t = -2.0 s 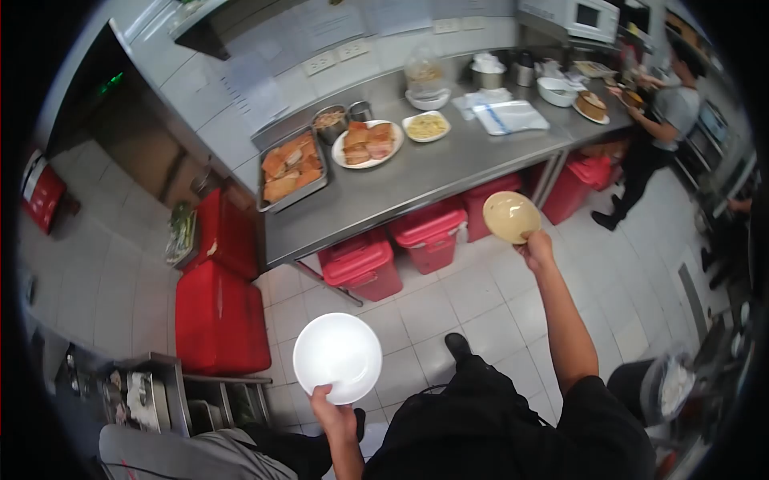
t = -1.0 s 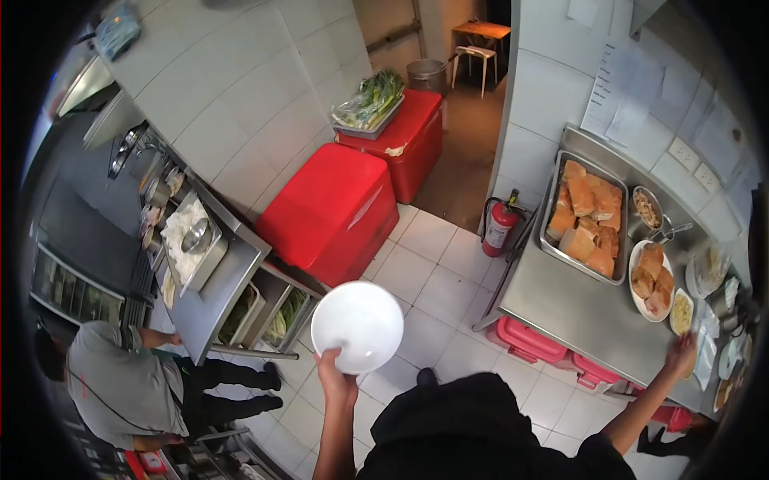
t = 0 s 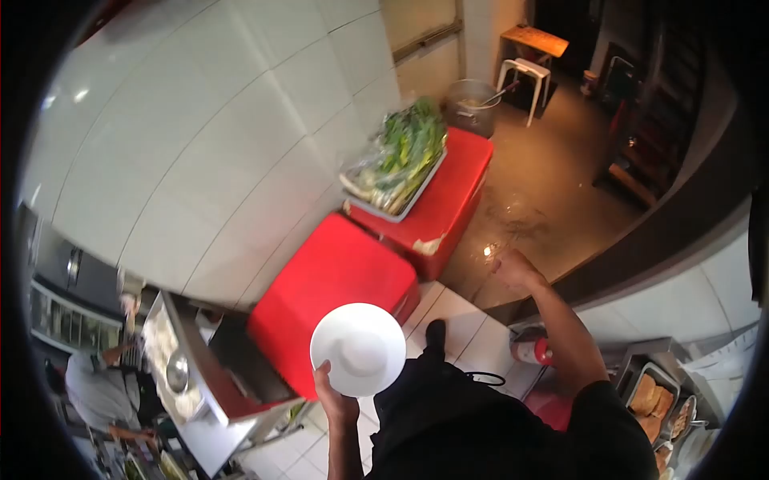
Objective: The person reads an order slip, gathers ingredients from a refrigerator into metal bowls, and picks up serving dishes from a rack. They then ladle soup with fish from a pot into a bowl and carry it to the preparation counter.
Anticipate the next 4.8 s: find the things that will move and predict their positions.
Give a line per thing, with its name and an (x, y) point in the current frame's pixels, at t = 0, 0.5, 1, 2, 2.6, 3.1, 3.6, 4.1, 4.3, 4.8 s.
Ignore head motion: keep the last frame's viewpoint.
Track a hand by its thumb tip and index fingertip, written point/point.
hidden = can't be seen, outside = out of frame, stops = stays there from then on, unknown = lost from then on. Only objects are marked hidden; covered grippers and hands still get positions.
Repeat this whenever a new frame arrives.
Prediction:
white soup bowl: (358, 349) (461, 142) (468, 116) (484, 103) (489, 97) (487, 98) (488, 94) (489, 88) (489, 94) (484, 97)
long metal ladle: (495, 97) (495, 97) (495, 97) (488, 92) (493, 96) (489, 94) (485, 78) (484, 85) (492, 89) (501, 86)
left hand: (323, 366)/(331, 349) (434, 136)/(440, 138) (453, 113)/(452, 119) (484, 101)/(480, 107) (490, 95)/(485, 102) (486, 95)/(482, 101) (490, 95)/(482, 98) (490, 87)/(485, 95) (489, 94)/(485, 101) (482, 95)/(478, 105)
right hand: (499, 275)/(494, 274) (549, 236)/(549, 240) (548, 120)/(545, 120) (501, 92)/(504, 92) (507, 92)/(505, 94) (495, 96)/(497, 94) (503, 71)/(499, 75) (508, 81)/(501, 83) (509, 90)/(510, 89) (518, 83)/(518, 84)

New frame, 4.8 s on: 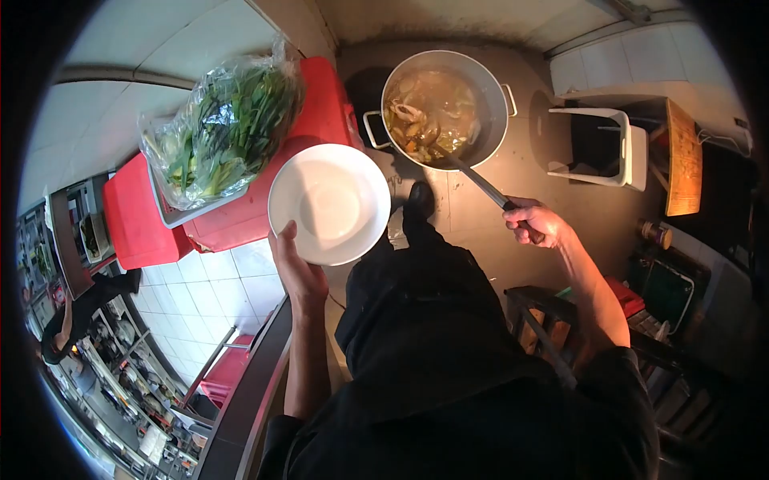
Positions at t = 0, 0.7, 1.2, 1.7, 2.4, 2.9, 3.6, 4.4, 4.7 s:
white soup bowl: (329, 204) (339, 202) (353, 179) (386, 143) (449, 74) (437, 82) (342, 147) (319, 183) (320, 185)
long metal ladle: (473, 176) (459, 151) (472, 161) (540, 180) (578, 173) (591, 160) (526, 145) (489, 153) (471, 150)
left hand: (288, 226)/(291, 212) (302, 223)/(303, 212) (323, 196)/(318, 192) (350, 145)/(350, 147) (398, 77)/(407, 77) (381, 83)/(394, 82) (279, 171)/(301, 145) (258, 218)/(278, 187) (259, 220)/(279, 189)
right hand: (506, 215)/(509, 213) (475, 196)/(470, 188) (496, 215)/(492, 206) (565, 269)/(555, 236) (584, 295)/(594, 251) (589, 302)/(605, 253) (570, 225)/(566, 187) (521, 206)/(518, 173) (501, 197)/(495, 178)

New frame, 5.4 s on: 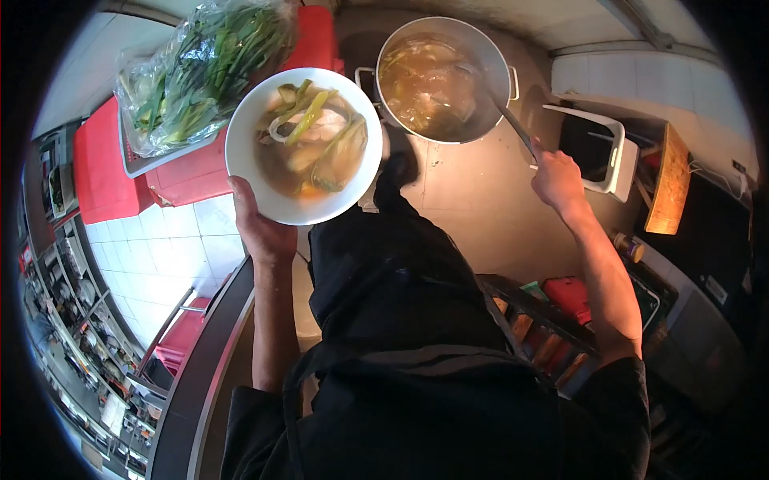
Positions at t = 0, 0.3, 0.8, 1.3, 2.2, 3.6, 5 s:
white soup bowl: (304, 145) (310, 149) (312, 154) (308, 154) (343, 113) (325, 123) (106, 332)
long metal ladle: (506, 114) (499, 118) (511, 116) (502, 140) (529, 145) (514, 141) hidden
left hand: (229, 177)/(255, 146) (236, 180)/(263, 149) (238, 183)/(264, 152) (241, 182)/(265, 152) (291, 126)/(308, 112) (254, 152)/(284, 128) (119, 357)/(115, 338)
right hand: (546, 172)/(536, 139) (536, 164)/(529, 145) (559, 138)/(563, 139) (549, 158)/(556, 164) (597, 244)/(583, 214) (527, 197)/(524, 188) (95, 316)/(101, 303)

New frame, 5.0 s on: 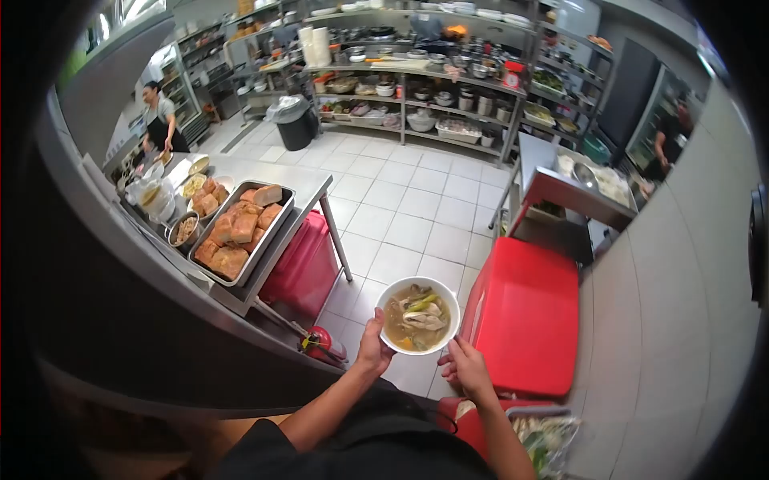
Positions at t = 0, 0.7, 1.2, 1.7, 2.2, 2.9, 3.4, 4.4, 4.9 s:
white soup bowl: (417, 316) (442, 174) (404, 123) (382, 99) (375, 95) (361, 91) (370, 97) stops
left hand: (376, 309)/(398, 311) (416, 169)/(420, 181) (385, 122)/(388, 132) (366, 96)/(370, 107) (337, 102)/(329, 109) (352, 87)/(347, 91) (371, 96)/(364, 93) (371, 97)/(367, 96) (378, 87)/(375, 87)
right hand: (451, 343)/(450, 337) (455, 186)/(454, 187) (419, 128)/(418, 129) (393, 103)/(392, 105) (382, 95)/(382, 96) (364, 88)/(366, 90) (373, 92)/(375, 96) stops

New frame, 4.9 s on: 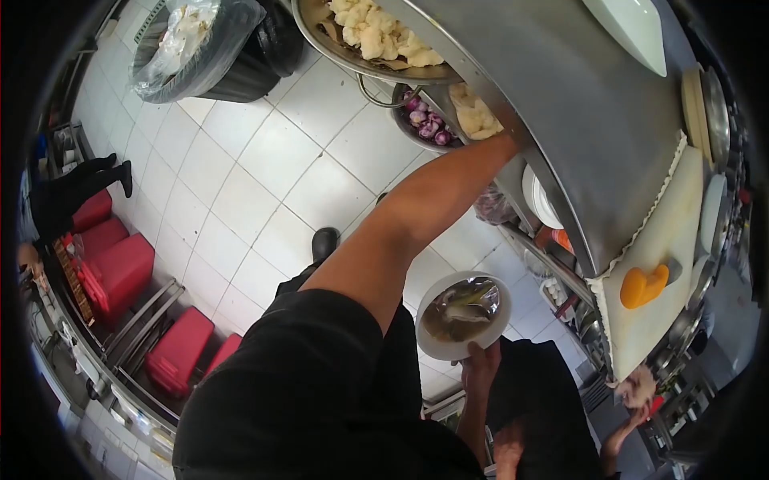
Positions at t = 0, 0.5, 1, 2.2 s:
white soup bowl: (463, 314) (474, 300) (496, 279) hidden
clear plastic bag of pale food pieces: (477, 114) (474, 123) (454, 150) (330, 77)
left hand: (552, 127)/(547, 107) (549, 108)/(545, 99) (446, 138)/(442, 135) (304, 79)/(304, 63)
right hand: (471, 343)/(479, 324) (482, 327)/(487, 309) (497, 312)/(502, 290) (447, 148)/(392, 126)

